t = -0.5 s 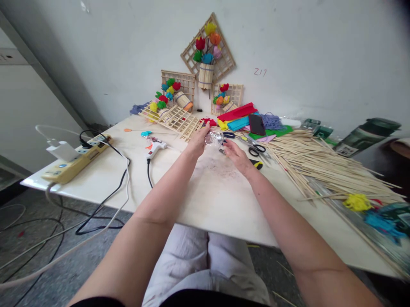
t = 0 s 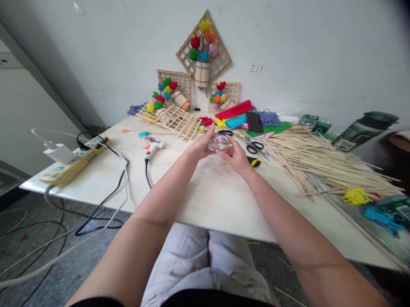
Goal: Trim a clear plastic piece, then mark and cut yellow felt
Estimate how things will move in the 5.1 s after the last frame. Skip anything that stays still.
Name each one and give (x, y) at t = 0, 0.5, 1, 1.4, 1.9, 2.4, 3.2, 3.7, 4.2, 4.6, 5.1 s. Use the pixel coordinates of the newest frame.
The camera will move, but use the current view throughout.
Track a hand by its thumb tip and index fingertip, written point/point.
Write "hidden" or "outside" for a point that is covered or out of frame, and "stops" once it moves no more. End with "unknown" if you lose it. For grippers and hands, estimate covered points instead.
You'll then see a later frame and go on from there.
clear plastic piece: (218, 143) (225, 141) (225, 142) (219, 140) (221, 144) (219, 145) (213, 147) (209, 145) (205, 143) (204, 144) (201, 138)
black-handled scissors: (252, 145) (252, 145) (252, 145) (252, 145) (252, 145) (252, 145) (249, 143) (248, 141) (248, 140) (250, 142) (237, 141)
left hand: (214, 122)/(219, 140) (226, 132)/(225, 126) (229, 146)/(224, 133) (224, 145)/(219, 132) (224, 151)/(221, 136) (224, 153)/(218, 137) (219, 144)/(215, 135) (215, 146)/(214, 139) (211, 145)/(210, 140) (211, 144)/(209, 140) (206, 143)/(204, 133)
right hand: (218, 153)/(224, 133) (222, 147)/(230, 134) (224, 147)/(232, 138) (224, 153)/(226, 140) (226, 147)/(225, 147) (227, 146)/(224, 148) (251, 150)/(249, 147) (252, 147)/(252, 144) (254, 146)/(253, 142) (257, 143)/(258, 140) (241, 136)/(230, 146)

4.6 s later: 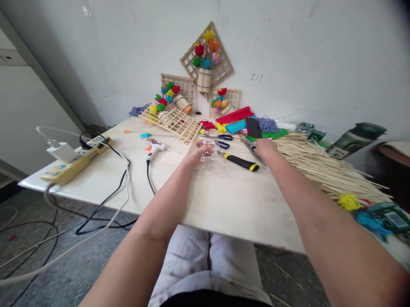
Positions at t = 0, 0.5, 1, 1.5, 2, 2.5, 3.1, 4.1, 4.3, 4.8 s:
clear plastic piece: (206, 148) (203, 142) (203, 143) (205, 149) (204, 153) (205, 157) (205, 156) (215, 147) stops
black-handled scissors: (250, 147) (238, 146) (228, 161) (228, 158) (230, 159) (230, 159) (231, 158) (229, 146) (228, 147) (231, 144)
left hand: (212, 147)/(211, 143) (208, 146)/(206, 136) (207, 145)/(206, 137) (209, 150)/(210, 144) (210, 152)/(212, 148) (211, 154)/(214, 150) (211, 155)/(214, 146) (217, 156)/(215, 139) (220, 158)/(218, 140) (221, 154)/(215, 136)
right hand: (256, 148)/(257, 145) (242, 141)/(231, 150) (234, 157)/(223, 164) (233, 150)/(224, 163) (235, 150)/(227, 163) (235, 153)/(226, 164) (236, 153)/(225, 163) (221, 153)/(226, 144) (221, 151)/(225, 143) (224, 149)/(229, 140)

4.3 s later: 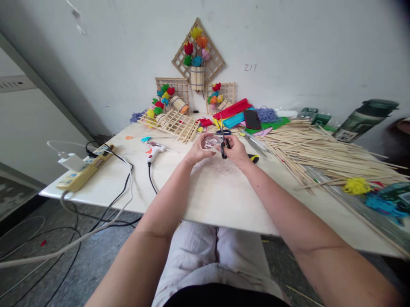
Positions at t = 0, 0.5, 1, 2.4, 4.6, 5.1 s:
clear plastic piece: (213, 144) (213, 142) (205, 139) (205, 157) (214, 148) (213, 144)
black-handled scissors: (224, 142) (226, 138) (225, 139) (226, 150) (225, 142) (222, 144)
left hand: (217, 154)/(213, 136) (217, 150)/(210, 132) (212, 141)/(206, 132) (210, 152)/(211, 151) (216, 158)/(218, 141) (217, 155)/(216, 139)
right hand: (217, 147)/(222, 138) (220, 144)/(225, 135) (223, 147)/(223, 136) (228, 155)/(223, 146) (217, 145)/(218, 140) (215, 151)/(218, 138)

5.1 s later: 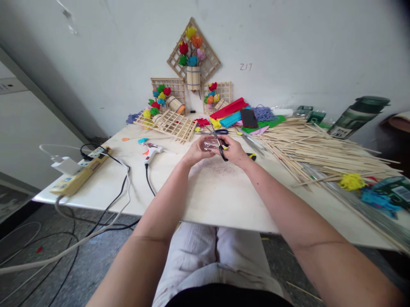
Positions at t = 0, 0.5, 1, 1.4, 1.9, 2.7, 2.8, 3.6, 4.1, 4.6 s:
clear plastic piece: (211, 144) (210, 144) (210, 144) (211, 145) (208, 143) (195, 134) (194, 133) (198, 138) (200, 139) (203, 141)
black-handled scissors: (220, 143) (219, 143) (221, 145) (221, 145) (220, 147) (231, 153) (229, 153) (221, 152) stops
left hand: (215, 155)/(213, 139) (212, 150)/(213, 137) (215, 153)/(212, 136) (214, 154)/(212, 140) (214, 152)/(208, 140) (204, 142)/(192, 131) (203, 142)/(192, 131) (208, 144)/(199, 135) (209, 147)/(200, 136) (212, 151)/(203, 138)
right hand: (213, 151)/(215, 138) (213, 150)/(215, 137) (214, 154)/(216, 138) (217, 154)/(217, 138) (215, 153)/(216, 138) (227, 153)/(225, 159) (225, 154)/(224, 160) (215, 157)/(218, 161) (214, 156)/(217, 161) (212, 153)/(216, 158)

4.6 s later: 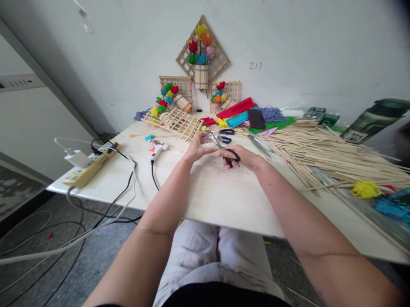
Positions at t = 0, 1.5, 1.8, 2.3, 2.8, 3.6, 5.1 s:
left hand: (218, 150)/(209, 137) (209, 145)/(212, 132) (210, 148)/(215, 134) (210, 148)/(215, 136) (207, 147)/(213, 136) (202, 144)/(206, 133) (205, 144)/(208, 135)
right hand: (218, 152)/(222, 158) (218, 155)/(225, 160) (217, 156)/(224, 161) (216, 159)/(220, 162) stops

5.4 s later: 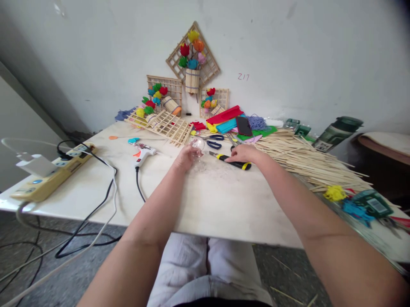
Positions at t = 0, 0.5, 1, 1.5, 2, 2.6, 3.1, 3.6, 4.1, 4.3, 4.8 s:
yellow and black utility knife: (233, 161) (249, 155) (247, 154) (244, 151) (241, 149) stops
blue-handled scissors: (211, 140) (211, 140) (211, 140) (211, 143) (217, 144) (236, 160) (231, 165) (226, 165) stops
left hand: (195, 149)/(197, 140) (195, 149)/(198, 141) (196, 149)/(199, 141) (196, 150)/(200, 140) (196, 150)/(198, 139) (196, 151)/(198, 138) (197, 151)/(199, 140) (200, 152)/(203, 141) (203, 155)/(207, 142) (204, 155)/(208, 143) (204, 156)/(211, 144)
right hand: (226, 160)/(233, 158) (239, 152)/(244, 152) (223, 141)/(225, 137) (212, 145)/(210, 138) (211, 144)/(211, 144) (231, 160)/(227, 162) (227, 165)/(223, 169) (221, 164)/(220, 168) (220, 163)/(216, 166) (220, 163)/(217, 167) (219, 165)/(220, 169)

